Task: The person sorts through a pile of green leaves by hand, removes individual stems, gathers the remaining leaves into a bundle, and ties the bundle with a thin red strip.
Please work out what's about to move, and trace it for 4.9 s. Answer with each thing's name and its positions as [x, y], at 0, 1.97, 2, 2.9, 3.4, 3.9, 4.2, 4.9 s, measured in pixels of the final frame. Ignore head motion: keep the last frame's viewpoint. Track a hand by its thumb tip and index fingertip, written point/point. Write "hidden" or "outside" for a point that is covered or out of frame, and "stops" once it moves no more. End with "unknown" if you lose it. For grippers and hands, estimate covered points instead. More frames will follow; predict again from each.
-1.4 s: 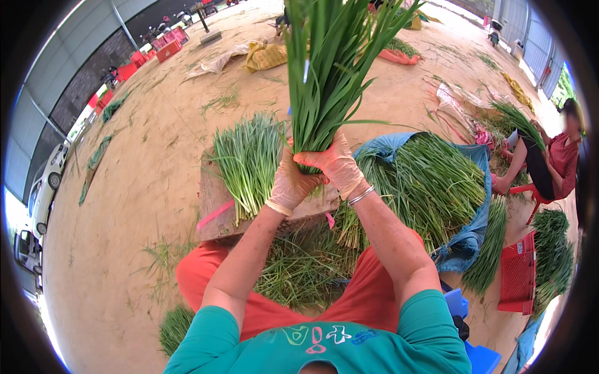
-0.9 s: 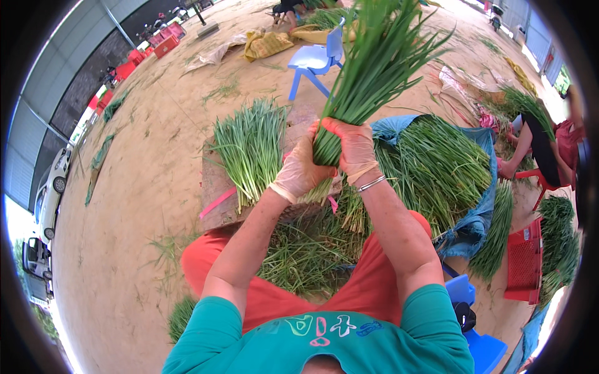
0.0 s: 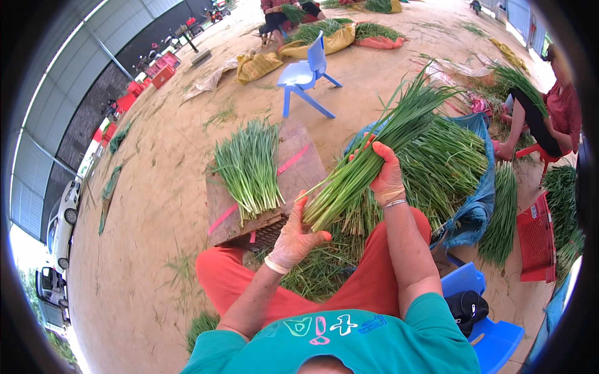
bunch of green chives: [372, 157] [384, 165] [386, 165] [315, 174] [298, 192] [288, 198] [278, 199] [275, 206]
left hand: [330, 234]/[304, 192] [212, 252]/[219, 252] [202, 249]/[210, 248] [295, 267]/[296, 269] [274, 188]/[268, 164] [264, 223]/[266, 224] [213, 230]/[221, 232] [240, 207]/[243, 207]
right hand: [377, 144]/[369, 136] [382, 152]/[376, 143] [387, 151]/[379, 142] [310, 219]/[308, 205] [307, 237]/[303, 222] [306, 239]/[302, 222] [300, 245]/[296, 232] [306, 246]/[302, 230]

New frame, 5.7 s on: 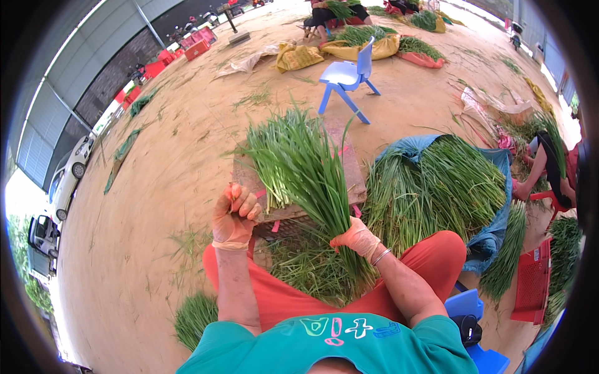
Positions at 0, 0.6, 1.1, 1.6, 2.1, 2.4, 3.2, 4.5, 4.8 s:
bunch of green chives: [326, 196] [396, 192] [408, 199] [416, 203] [415, 185] [398, 186] [389, 191] [378, 193] [386, 192]
left hand: [239, 194]/[244, 192] [327, 245]/[330, 248] [352, 237]/[357, 233] [323, 250]/[322, 240] [328, 256]/[328, 263] [348, 244]/[333, 204] [351, 262]/[350, 255] [363, 234]/[367, 215] [344, 264]/[347, 250]
right hand: [330, 243]/[329, 229] [400, 180]/[395, 170] [419, 191]/[411, 173] [438, 195]/[430, 178] [406, 189]/[400, 177] [378, 188]/[380, 185] [378, 186]/[379, 182] [369, 186]/[365, 182] [374, 188]/[377, 183]

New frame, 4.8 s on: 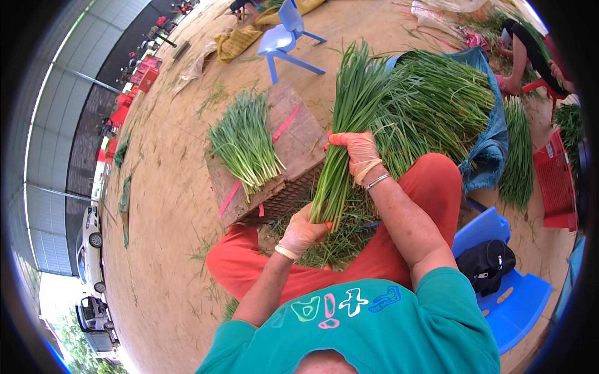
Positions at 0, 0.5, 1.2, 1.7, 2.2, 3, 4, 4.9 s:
bunch of green chives: [346, 136] [348, 130] [344, 138] [328, 144] [253, 127] [250, 144] hidden hidden
left hand: [331, 225]/[331, 209] [324, 201]/[326, 209] [294, 217]/[298, 213] [347, 197]/[343, 184] [270, 160]/[272, 146] [254, 150]/[228, 153] [309, 152]/[302, 133] [339, 195]/[343, 185]
right hand: [331, 137]/[333, 130] [335, 130]/[337, 124] [331, 131]/[331, 130] [319, 151]/[322, 142] [272, 115]/[274, 95] [262, 140]/[263, 137] [415, 155]/[419, 158] [428, 175]/[432, 170]

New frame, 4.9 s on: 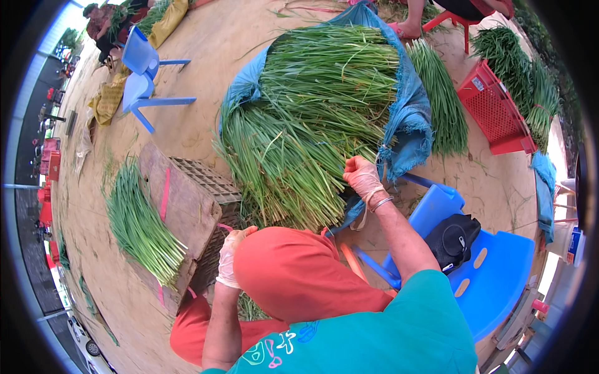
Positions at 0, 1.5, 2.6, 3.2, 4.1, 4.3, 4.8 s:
bunch of green chives: [276, 164] [270, 157] [257, 155] [176, 178] [104, 184] [105, 176] [122, 139]
left hand: [254, 245]/[253, 233] [291, 186]/[296, 185] [272, 234]/[240, 200] [198, 225]/[198, 190] [135, 225]/[120, 200] [146, 217]/[124, 197] [154, 203]/[142, 172]
right hand: [343, 173]/[347, 165] [295, 221]/[288, 188] [253, 183]/[243, 176] [181, 183]/[177, 181] [130, 248]/[112, 210] [139, 244]/[117, 211] [123, 232]/[109, 181]

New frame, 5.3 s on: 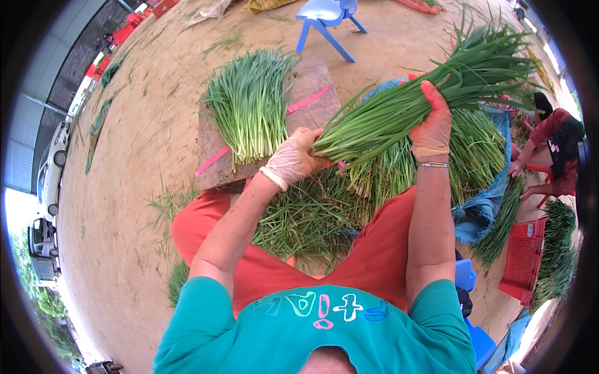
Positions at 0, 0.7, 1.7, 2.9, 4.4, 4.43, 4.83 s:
bunch of green chives: [412, 103] [418, 111] [408, 101] [405, 101] [423, 116] stops
pile of leaf scraps: [301, 223] [290, 225] [264, 249] stops
left hand: [328, 163]/[327, 136] [300, 232]/[300, 219] [312, 198]/[310, 188] [324, 152]/[326, 149] [319, 172]/[309, 173] [320, 169]/[311, 172] [323, 170]/[317, 174]
right hand: [425, 83]/[420, 74] [465, 92]/[453, 78] [445, 84]/[435, 77] [402, 85]/[400, 83] [441, 115]/[424, 85] stops

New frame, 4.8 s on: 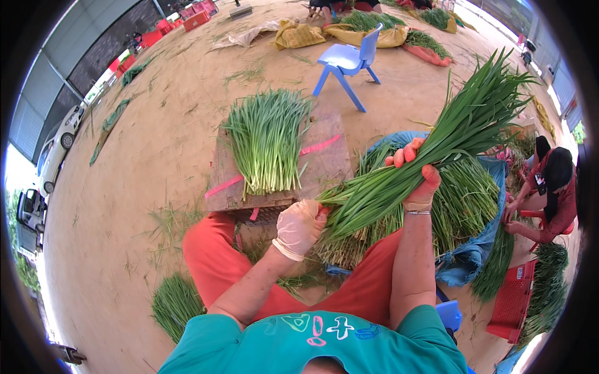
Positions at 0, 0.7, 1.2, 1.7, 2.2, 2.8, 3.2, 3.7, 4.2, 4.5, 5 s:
bunch of green chives: [416, 166] [425, 168] [421, 184] [429, 185] [423, 180] [427, 183] [431, 182] [429, 181] [431, 190] [430, 178] [431, 183]
left hand: [325, 210]/[319, 212] [341, 203]/[337, 206] [312, 207]/[308, 199] [278, 238]/[274, 229] [333, 214]/[330, 210] [301, 237]/[296, 222] [329, 225]/[327, 228] [344, 216]/[340, 207] [310, 218]/[311, 206] [363, 208]/[364, 202] [360, 200]/[363, 198]
right hand: [430, 169]/[418, 143] [440, 176]/[432, 150] [451, 183]/[445, 156] [456, 186]/[448, 165] [444, 184]/[433, 169] [447, 191]/[436, 175] [443, 189]/[432, 175] [451, 194]/[438, 165] [461, 202]/[450, 175] [449, 202]/[429, 176] [450, 202]/[432, 174]

